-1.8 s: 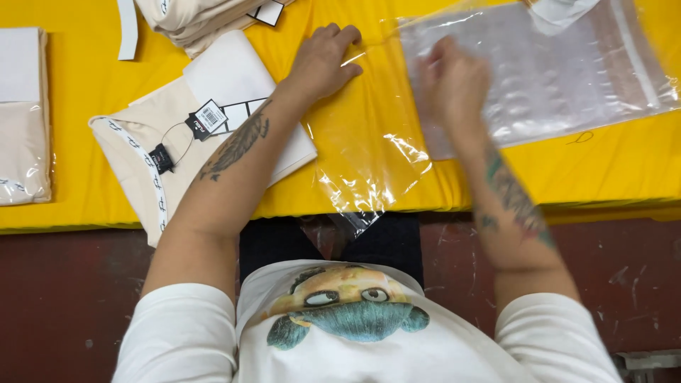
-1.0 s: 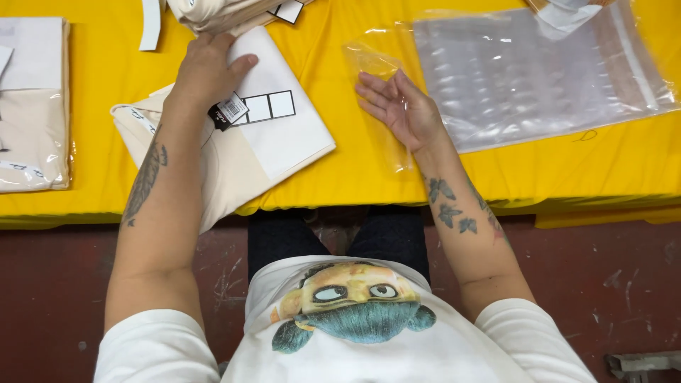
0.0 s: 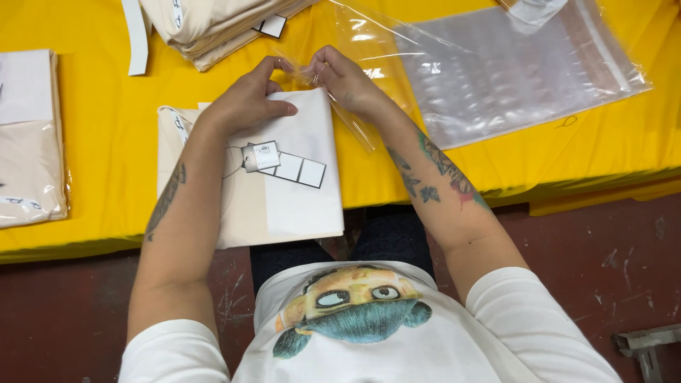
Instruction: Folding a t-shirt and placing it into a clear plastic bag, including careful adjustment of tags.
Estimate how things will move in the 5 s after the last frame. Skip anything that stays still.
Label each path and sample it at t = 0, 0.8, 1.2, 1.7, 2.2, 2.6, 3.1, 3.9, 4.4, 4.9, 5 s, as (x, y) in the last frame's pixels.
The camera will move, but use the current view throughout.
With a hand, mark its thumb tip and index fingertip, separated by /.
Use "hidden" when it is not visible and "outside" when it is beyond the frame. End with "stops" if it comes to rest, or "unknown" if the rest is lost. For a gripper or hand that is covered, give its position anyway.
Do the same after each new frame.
folded cream t-shirt with white paper and tags: (253, 170) (278, 137) (281, 136) (279, 139) (277, 138) (276, 119) (272, 112) stops
clear plastic bag: (378, 59) (399, 60) (403, 62) (403, 58) (409, 65) (396, 57) (391, 53) (394, 49) (402, 52) (388, 75) (386, 79)
left hand: (294, 111)/(287, 69) (314, 72)/(321, 50) (312, 69)/(327, 27) (317, 69)/(339, 57) (347, 76)/(354, 61) (350, 73)/(357, 64) (346, 97)/(369, 74) (343, 90)/(356, 69) (351, 71)/(369, 62) (325, 94)/(356, 93) (327, 95)/(352, 90)
right hand: (319, 64)/(312, 72) (353, 86)/(342, 75) (345, 110)/(341, 96) (364, 126)/(382, 103) (356, 170)/(364, 157) (340, 138)/(353, 112) (344, 103)/(377, 70) (361, 87)/(376, 78) (365, 84)/(374, 80) (356, 125)/(354, 118) (338, 135)/(342, 118)

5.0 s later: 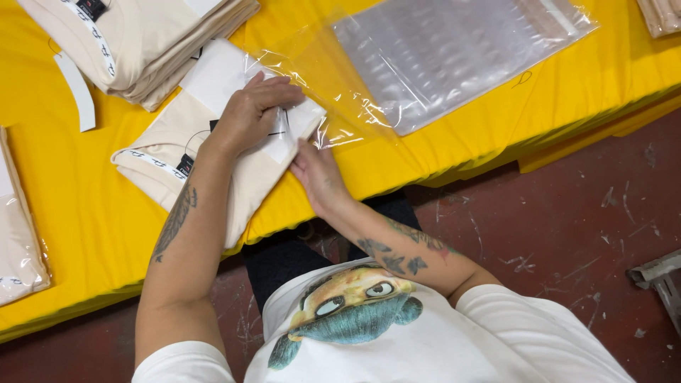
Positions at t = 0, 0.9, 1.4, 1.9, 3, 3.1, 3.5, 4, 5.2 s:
folded cream t-shirt with white paper and tags: (220, 138) (287, 136) (311, 141) (315, 141) (315, 144) (315, 144) (310, 142) (308, 141) (303, 143)
clear plastic bag: (332, 74) (345, 42) (342, 38) (334, 44) (318, 50) (318, 51) (311, 47) (307, 50) (301, 52)
left hand: (278, 104)/(301, 93) (255, 37)/(260, 36) (269, 52)/(274, 42) (234, 69)/(245, 67) (234, 88)/(236, 82) (234, 86)/(236, 82) (226, 83)/(231, 79) (228, 86)/(233, 75) (264, 124)/(260, 124)
right hand: (297, 141)/(299, 123) (335, 119)/(341, 83) (361, 100)/(367, 71) (364, 99)/(367, 71) (373, 127)/(365, 103) (369, 125)/(365, 103) (371, 119)/(364, 119) (363, 116)/(354, 112) (365, 116)/(363, 120)

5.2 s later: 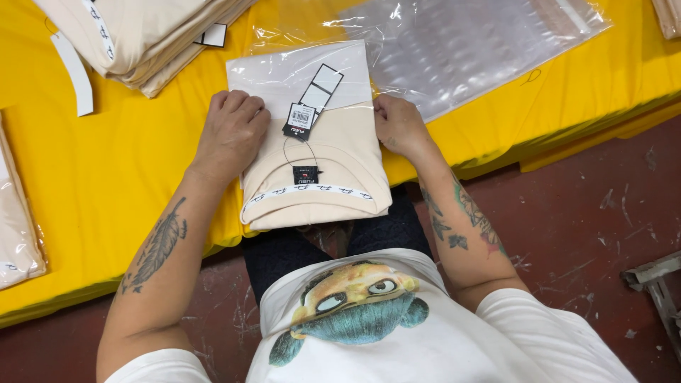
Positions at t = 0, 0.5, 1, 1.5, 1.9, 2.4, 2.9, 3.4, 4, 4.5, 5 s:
folded cream t-shirt with white paper and tags: (308, 138) (310, 139) (311, 140) (310, 135) (310, 132) (312, 138) (312, 137) (313, 139) (311, 137) (314, 118) (317, 115)
clear plastic bag: (309, 45) (312, 46) (316, 50) (318, 41) (319, 42) (314, 46) (315, 50) (318, 50) (305, 86) (308, 95) (314, 101)
left hand: (268, 118)/(264, 117) (267, 119)/(266, 122) (257, 109)/(261, 86) (229, 68)/(233, 68) (221, 77)/(227, 79) (250, 119)/(251, 127) (248, 132)/(252, 132) (263, 127)/(263, 128) (319, 231)/(332, 225) (303, 208)/(311, 207) (253, 188)/(255, 185)
right hand: (371, 113)/(369, 117) (381, 108)/(378, 112) (351, 111)/(364, 92) (350, 115)/(359, 86) (358, 117)/(366, 85) (363, 112)/(384, 73) (379, 104)/(380, 106) (381, 112)/(384, 115) (337, 111)/(340, 113) (327, 193)/(327, 150) (277, 201)/(262, 167)

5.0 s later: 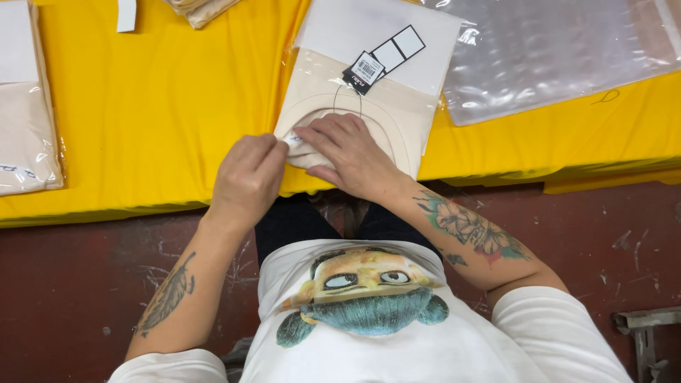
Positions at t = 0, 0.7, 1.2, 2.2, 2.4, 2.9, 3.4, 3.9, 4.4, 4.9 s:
folded cream t-shirt with white paper and tags: (367, 85) (366, 88) (367, 91) (360, 90) (360, 88) (369, 79) (361, 86) (364, 85) (376, 74) (377, 92)
clear plastic bag: (370, 69) (377, 71) (386, 57) (386, 43) (389, 41) (399, 39) (386, 40) (384, 49) (398, 45) (399, 63)
left hand: (282, 149)/(285, 147) (304, 156)/(311, 150) (348, 177)/(361, 165) (353, 155)/(351, 134) (350, 151)/(351, 131) (356, 146)/(353, 123) (352, 151)/(351, 130) (350, 141)/(356, 130) (352, 132)/(357, 118) (335, 117)/(356, 116)
right hand: (304, 168)/(296, 129) (379, 184)/(388, 180) (382, 186)/(387, 178) (398, 81)/(402, 78) (397, 89)/(398, 82) (389, 114)/(405, 120) unknown

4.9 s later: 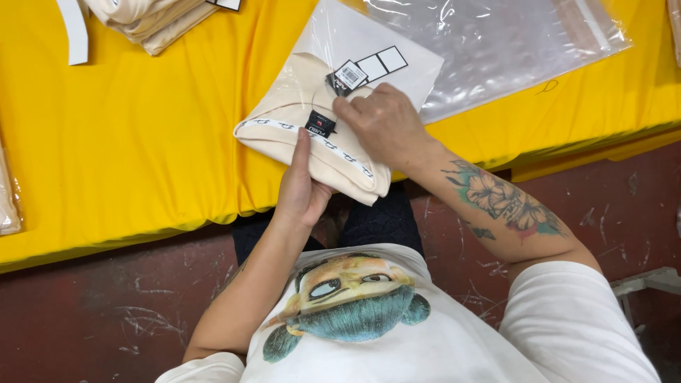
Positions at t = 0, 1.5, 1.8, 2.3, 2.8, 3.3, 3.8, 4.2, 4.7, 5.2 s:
folded cream t-shirt with white paper and tags: (340, 101) (346, 49) (351, 54) (348, 60) (350, 53) (351, 71) (353, 48) (348, 53) (329, 70) (324, 77)
clear plastic bag: (356, 72) (331, 87) (339, 93) (334, 92) (337, 94) (337, 107) (348, 90) (343, 88) (323, 99) (316, 103)
left hand: (302, 128)/(324, 126) (353, 135)/(364, 106) (359, 142)/(386, 135) (369, 148)/(377, 144) (322, 149)/(343, 133) (260, 125)/(255, 122) (260, 122)/(267, 115) (270, 159)/(277, 153) (279, 162)/(281, 149) (234, 148)/(230, 142)
right hand: (342, 110)/(341, 108) (340, 190)/(355, 165) (401, 146)/(418, 117) (391, 143)/(389, 122) (360, 118)/(360, 98) (334, 166)/(343, 130) (352, 128)/(372, 109) (306, 143)/(303, 130) (268, 135)/(274, 138) (288, 155)/(278, 125)

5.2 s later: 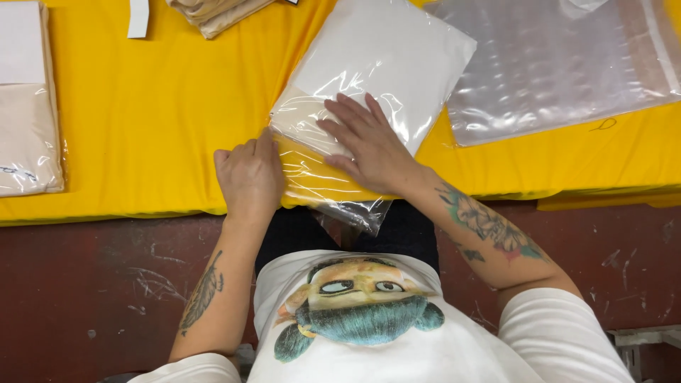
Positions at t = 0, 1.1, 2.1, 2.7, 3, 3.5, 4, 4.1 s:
folded cream t-shirt with white paper and tags: (372, 83) (369, 67) (371, 66) (368, 71) (369, 70) (382, 68) (397, 68) (399, 70)
clear plastic bag: (360, 109) (361, 104) (361, 102) (358, 104) (358, 104) (375, 102) (388, 110) (391, 109)
thin adhesive backing strip: hidden hidden (342, 203) (327, 230) hidden hidden hidden hidden
left hand: (271, 141)/(268, 134) (311, 189)/(312, 178) (321, 182)/(315, 183) (283, 253)/(277, 256) (186, 298)/(198, 287) (298, 184)/(305, 169) (437, 113)/(448, 81) (448, 122)/(450, 98)
right hand: (323, 157)/(318, 125) (342, 167)/(327, 140) (344, 177)/(330, 132) (343, 173)/(328, 129) (391, 152)/(375, 127) (417, 180)/(422, 177) (415, 196)/(420, 165) (416, 196)/(426, 163)

